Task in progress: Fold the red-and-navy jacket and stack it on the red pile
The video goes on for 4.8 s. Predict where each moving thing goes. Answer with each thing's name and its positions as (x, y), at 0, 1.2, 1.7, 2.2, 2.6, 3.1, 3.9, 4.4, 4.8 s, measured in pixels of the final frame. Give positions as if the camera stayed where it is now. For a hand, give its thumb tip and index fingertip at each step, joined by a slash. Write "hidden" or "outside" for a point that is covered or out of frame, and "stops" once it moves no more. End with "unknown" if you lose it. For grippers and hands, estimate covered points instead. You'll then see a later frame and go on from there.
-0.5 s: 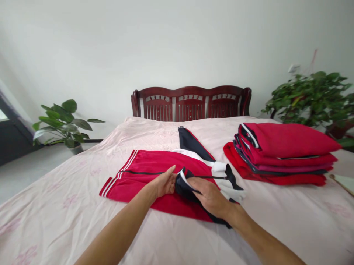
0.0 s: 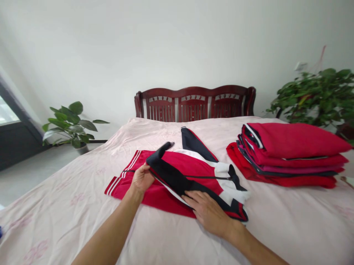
red-and-navy track jacket: (177, 183) (173, 181) (176, 182) (174, 182) (170, 182) (169, 182) (177, 184) stops
left hand: (153, 165)/(154, 159) (107, 182)/(106, 180) (112, 184)/(110, 185) (116, 180)/(112, 176) (199, 224)/(205, 226) (221, 217)/(221, 220) (156, 194)/(160, 193) (118, 175)/(115, 180) (121, 175)/(117, 182)
right hand: (198, 210)/(181, 198) (239, 199)/(231, 197) (247, 199)/(240, 196) (235, 209)/(233, 207) (234, 201)/(230, 200) (232, 196)/(232, 198) (232, 211)/(225, 212) (215, 197)/(214, 194) (220, 202)/(218, 196)

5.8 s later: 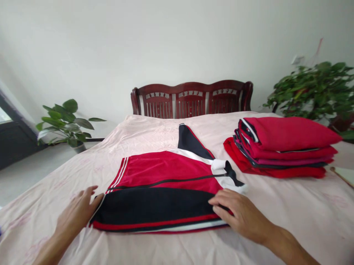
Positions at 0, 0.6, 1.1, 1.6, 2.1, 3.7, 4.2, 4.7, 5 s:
red-and-navy track jacket: (169, 191) (170, 194) (169, 193) (172, 189) (174, 189) stops
right hand: (215, 208)/(207, 206) (210, 204)/(202, 189) (215, 195)/(209, 186) (193, 163)/(192, 157) (197, 153)/(196, 151) (203, 152)/(200, 152) (194, 154)/(191, 151) (196, 150)/(197, 151) (189, 151)/(190, 150)

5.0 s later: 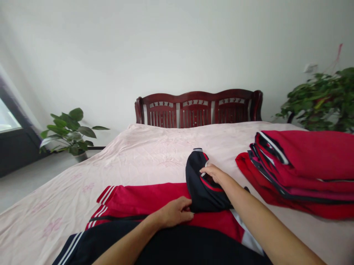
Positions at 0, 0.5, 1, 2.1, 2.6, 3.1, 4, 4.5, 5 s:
red-and-navy track jacket: (177, 223) (177, 227) (177, 230) (179, 229) (174, 232) (175, 236) (173, 235) (171, 235) (170, 236)
left hand: (193, 217)/(197, 215) (166, 181)/(170, 178) (173, 218)/(174, 209) unknown
right hand: (195, 170)/(196, 169) (201, 200)/(188, 197) (209, 193)/(193, 186) (219, 184)/(220, 185) (195, 231)/(182, 220) (189, 219)/(183, 208) (207, 251)/(205, 221) (222, 238)/(219, 219) (222, 238)/(219, 220)

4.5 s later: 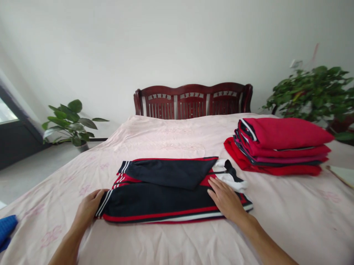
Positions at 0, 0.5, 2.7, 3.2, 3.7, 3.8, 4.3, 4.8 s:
left hand: (104, 189)/(108, 191) (114, 190)/(112, 195) (113, 183)/(113, 188) unknown

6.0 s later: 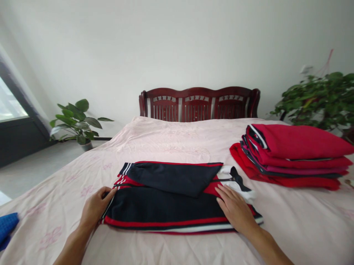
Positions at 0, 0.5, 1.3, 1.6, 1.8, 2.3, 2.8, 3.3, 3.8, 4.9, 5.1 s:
left hand: (117, 188)/(114, 194) (117, 187)/(114, 193) (133, 182)/(132, 188) (142, 178)/(140, 179) (128, 181)/(124, 177) (117, 184)/(116, 181) (125, 171)/(125, 172) (125, 174)/(119, 176) (126, 176)/(126, 184) (134, 165)/(131, 166) (143, 166)/(139, 164)

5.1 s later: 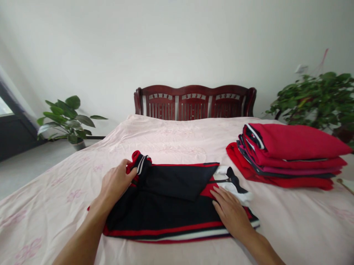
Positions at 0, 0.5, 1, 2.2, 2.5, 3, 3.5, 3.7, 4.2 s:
red-and-navy track jacket: (178, 200) (184, 201) (186, 202) (187, 203) (190, 202) stops
left hand: (136, 168)/(131, 166) (154, 173)/(152, 171) (174, 194)/(171, 185) (132, 240)/(140, 205) (138, 230)/(150, 212) (139, 214)/(147, 209) (148, 238)/(160, 210) (145, 226)/(158, 209) (149, 208)/(155, 202)
right hand: (214, 201)/(210, 191) (214, 200)/(210, 191) (214, 200)/(211, 191) (201, 193)/(196, 183) (173, 173)/(174, 177) (166, 174)/(169, 175) (170, 173)/(170, 172) stops

